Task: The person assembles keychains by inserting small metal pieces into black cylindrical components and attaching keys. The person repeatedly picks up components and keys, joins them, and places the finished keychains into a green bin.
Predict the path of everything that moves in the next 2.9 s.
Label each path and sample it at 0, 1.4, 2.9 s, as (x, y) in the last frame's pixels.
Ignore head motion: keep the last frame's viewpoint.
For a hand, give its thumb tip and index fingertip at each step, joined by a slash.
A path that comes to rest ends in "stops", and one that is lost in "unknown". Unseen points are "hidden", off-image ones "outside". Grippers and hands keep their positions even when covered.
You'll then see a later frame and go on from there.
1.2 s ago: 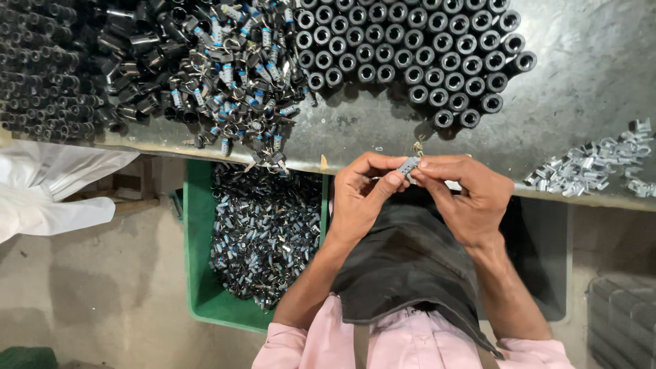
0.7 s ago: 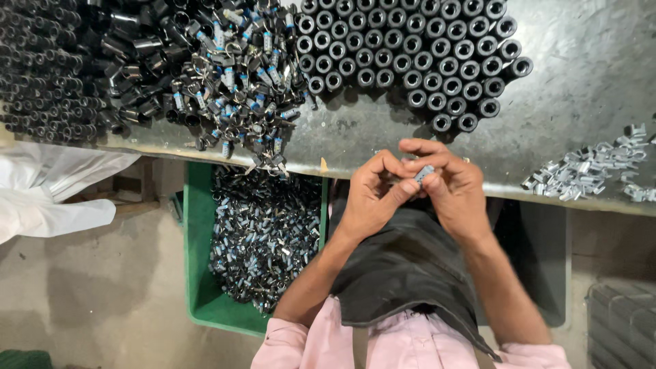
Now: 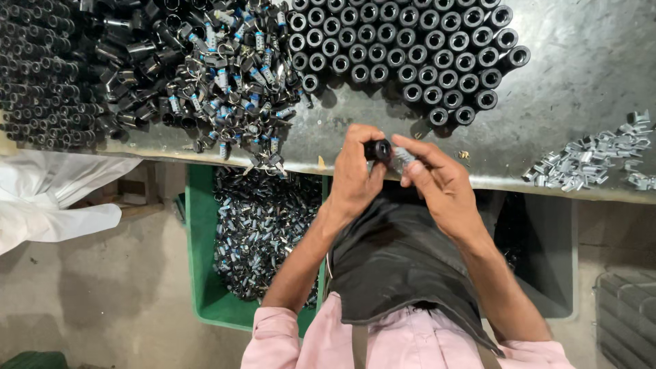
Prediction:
left hand: (382, 158)/(379, 135) (287, 116)/(282, 113) (366, 120)/(348, 118)
right hand: (409, 168)/(398, 145) (421, 179)/(429, 145) (441, 173)/(424, 166)

